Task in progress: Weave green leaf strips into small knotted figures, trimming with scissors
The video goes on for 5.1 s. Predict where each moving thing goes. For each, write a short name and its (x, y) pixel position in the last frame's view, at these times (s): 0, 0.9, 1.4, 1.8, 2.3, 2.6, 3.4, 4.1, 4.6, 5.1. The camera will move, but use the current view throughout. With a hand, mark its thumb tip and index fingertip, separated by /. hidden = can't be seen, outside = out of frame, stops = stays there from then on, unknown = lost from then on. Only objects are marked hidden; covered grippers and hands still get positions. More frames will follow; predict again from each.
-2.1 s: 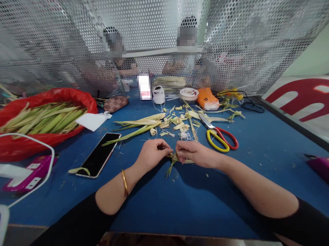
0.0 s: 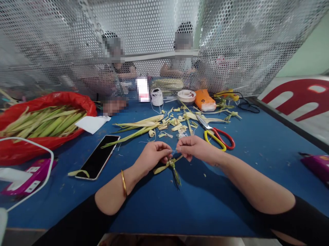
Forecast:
left hand: (173, 151)/(171, 152) (179, 156)/(176, 158) (174, 151)/(174, 151) (173, 148)/(172, 148) (177, 154)/(173, 155) (177, 152)/(172, 153) (171, 154)/(170, 154) (169, 149)/(169, 152) stops
right hand: (176, 150)/(180, 153) (177, 146)/(176, 143) (178, 143)/(178, 139) (181, 143)/(179, 139) (177, 146)/(175, 141) (176, 151)/(178, 155) (176, 151)/(170, 151) (175, 151)/(171, 151) (176, 151)/(172, 149) (176, 149)/(175, 151)

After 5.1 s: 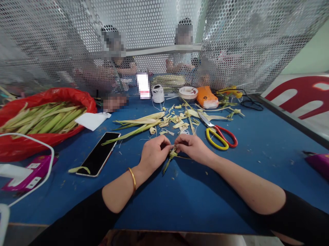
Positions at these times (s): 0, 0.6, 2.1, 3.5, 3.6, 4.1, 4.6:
knotted green leaf figure: (173, 154) (172, 153) (171, 156) (160, 138) (157, 136) (153, 133) (149, 129)
scissors with red and yellow handles: (214, 130) (214, 130) (214, 130) (214, 130) (209, 127) (210, 122) (181, 134)
left hand: (171, 146)/(169, 148) (166, 144)/(163, 146) (172, 145)/(169, 147) (164, 140)/(164, 143) (161, 139)/(161, 139) (155, 134)/(156, 135) (152, 130)/(154, 130)
right hand: (178, 147)/(176, 148) (183, 150)/(180, 156) (178, 151)/(177, 152) (199, 129)/(200, 128) (211, 134)/(210, 131) (212, 128)/(212, 124) (199, 126)/(185, 148)

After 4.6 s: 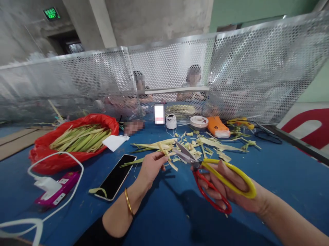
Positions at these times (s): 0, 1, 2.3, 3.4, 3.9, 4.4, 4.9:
knotted green leaf figure: (167, 155) (160, 156) (165, 155) (169, 157) (169, 157) (167, 157) (167, 157)
scissors with red and yellow handles: (202, 168) (201, 168) (198, 177) (197, 176) (196, 176) (207, 169) (202, 172)
left hand: (170, 157)/(171, 157) (165, 158)/(166, 155) (167, 155)/(166, 157) (174, 160)/(173, 160) (174, 160)/(173, 160) (167, 155)/(170, 150) (167, 155)/(169, 152)
right hand: (216, 160)/(204, 181) (211, 160)/(199, 179) (192, 183)/(189, 177) (189, 179)/(193, 184) (188, 179)/(191, 184) (211, 167)/(198, 174) (204, 175)/(195, 180)

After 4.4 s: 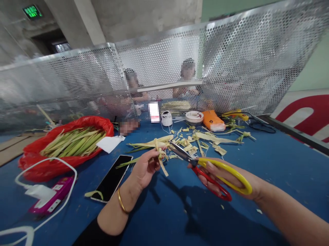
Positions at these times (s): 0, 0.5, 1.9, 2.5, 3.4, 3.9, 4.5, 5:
knotted green leaf figure: (161, 155) (161, 155) (158, 154) (152, 151) (155, 151) stops
scissors with red and yellow handles: (198, 165) (194, 169) (195, 160) (188, 174) (186, 175) stops
left hand: (161, 153)/(164, 148) (161, 153)/(164, 150) (161, 152)/(159, 149) (155, 149)/(150, 148) (158, 151)/(152, 150) stops
right hand: (203, 162)/(192, 170) (196, 171)/(189, 176) (195, 164)/(190, 160) (184, 188)/(181, 172) (188, 180)/(182, 173) (189, 181)/(181, 175) (183, 184)/(179, 174) (184, 183)/(180, 177)

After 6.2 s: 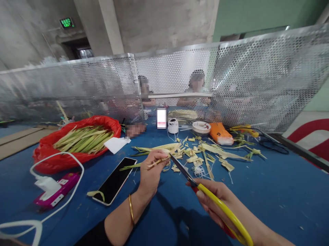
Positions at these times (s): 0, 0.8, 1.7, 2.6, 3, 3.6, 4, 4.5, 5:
knotted green leaf figure: (164, 158) (164, 155) (160, 154) (171, 169) stops
scissors with red and yellow handles: (196, 186) (196, 185) (200, 180) (208, 187) (210, 188) (210, 188) (213, 190) (214, 189) (213, 175)
left hand: (170, 159)/(167, 158) (168, 156)/(163, 154) (166, 155)/(162, 151) (174, 169)/(170, 162) (174, 169)/(171, 156) (173, 170)/(172, 158) (173, 172)/(173, 161) (174, 172)/(174, 160) (174, 167)/(175, 162)
right hand: (191, 190)/(189, 194) (192, 187)/(187, 189) (205, 174)/(190, 183) (205, 199)/(198, 179) (206, 200)/(202, 188) (209, 197)/(203, 190) (215, 197)/(203, 187) (215, 196)/(201, 187) (215, 177)/(211, 168)

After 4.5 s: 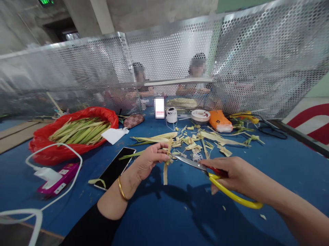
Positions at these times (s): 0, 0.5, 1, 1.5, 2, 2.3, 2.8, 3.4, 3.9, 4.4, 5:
knotted green leaf figure: (168, 158) (170, 156) (178, 158) (187, 177) (189, 169) (186, 165) (183, 166) (185, 169) (190, 172) (186, 167) (190, 169)
scissors with red and yellow handles: (210, 174) (210, 161) (202, 159) (208, 157) stops
left hand: (171, 159)/(171, 148) (171, 154)/(172, 150) (177, 156)/(177, 154) (190, 171)/(193, 170) (191, 171)/(190, 165) (186, 166)/(182, 161) (189, 168)/(187, 166) (193, 173)/(188, 168) (195, 175)/(193, 171) (190, 168)/(189, 166) (186, 166)/(181, 168)
right hand: (211, 179)/(197, 172) (212, 162)/(208, 154) (203, 160)/(196, 153) (191, 180)/(187, 172) (190, 167)/(194, 173) (193, 170)/(196, 171) (196, 171)/(191, 170) (198, 169)/(193, 173) (193, 174)/(196, 179) (191, 170)/(194, 173) (193, 167)/(196, 172)

